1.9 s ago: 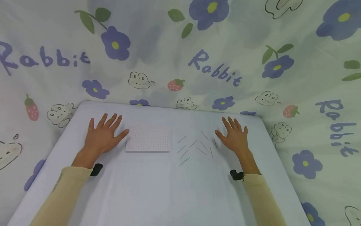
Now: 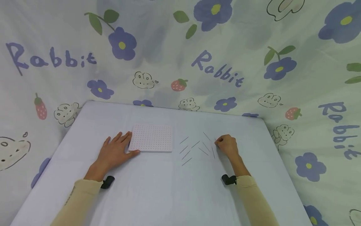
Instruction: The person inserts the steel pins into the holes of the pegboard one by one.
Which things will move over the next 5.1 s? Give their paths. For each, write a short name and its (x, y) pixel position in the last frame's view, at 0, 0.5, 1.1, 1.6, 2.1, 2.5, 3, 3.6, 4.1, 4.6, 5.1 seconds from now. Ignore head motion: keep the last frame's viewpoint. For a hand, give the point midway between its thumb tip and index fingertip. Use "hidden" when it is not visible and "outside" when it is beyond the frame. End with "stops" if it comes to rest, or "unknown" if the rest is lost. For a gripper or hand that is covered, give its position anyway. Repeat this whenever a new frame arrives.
thin steel pin: (216, 143) (215, 143) (214, 144) (211, 140) (193, 126) (183, 123) (174, 123) (160, 126) (155, 128) (152, 129) (151, 130)
right hand: (211, 144) (212, 144) (211, 145) (208, 141) (189, 125) (178, 122) (169, 120) (154, 122) (148, 124) (146, 125) (144, 127)

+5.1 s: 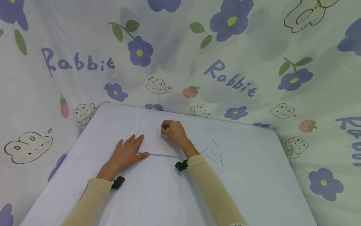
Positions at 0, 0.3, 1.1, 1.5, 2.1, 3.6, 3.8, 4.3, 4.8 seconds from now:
right hand: (155, 130) (155, 130) (167, 127) (190, 125) (208, 132) (211, 145) (211, 146) (211, 147) (208, 146)

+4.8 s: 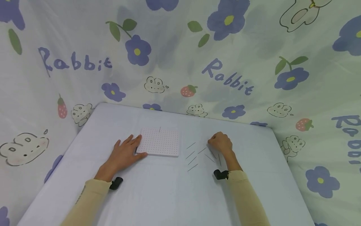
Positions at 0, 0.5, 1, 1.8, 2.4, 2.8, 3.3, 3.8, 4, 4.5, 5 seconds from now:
thin steel pin: (208, 142) (201, 135) (195, 132) (179, 131) (168, 133) (165, 134) (161, 135) stops
right hand: (206, 144) (197, 134) (191, 131) (174, 128) (162, 130) (160, 130) (156, 132) (155, 134) stops

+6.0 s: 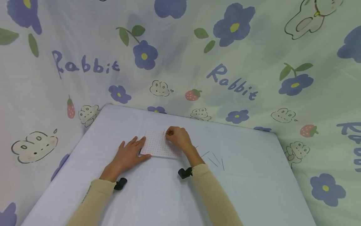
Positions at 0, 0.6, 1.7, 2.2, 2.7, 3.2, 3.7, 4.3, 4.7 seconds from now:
thin steel pin: (223, 164) (223, 164) (223, 164) (224, 164) (223, 164) (223, 163) (222, 155) (213, 146) (206, 139)
right hand: (160, 136) (198, 135) (218, 162) (218, 162) (218, 163) (218, 163) (217, 154) (208, 147) (200, 140)

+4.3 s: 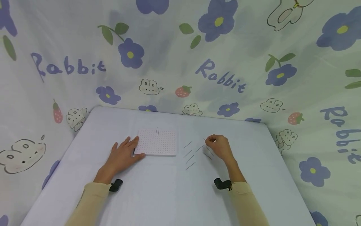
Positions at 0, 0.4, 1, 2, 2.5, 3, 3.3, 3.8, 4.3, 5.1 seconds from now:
thin steel pin: (205, 141) (198, 135) (185, 131) (166, 133) (161, 136) stops
right hand: (201, 142) (193, 136) (180, 131) (160, 132) (155, 134) (154, 136) (154, 136) (153, 137) (154, 137) (174, 129)

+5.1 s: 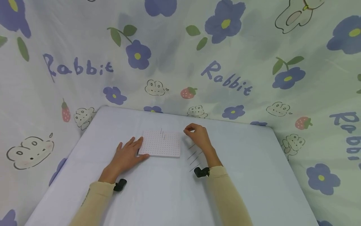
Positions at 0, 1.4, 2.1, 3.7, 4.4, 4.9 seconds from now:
right hand: (178, 131) (208, 153) (208, 155) stops

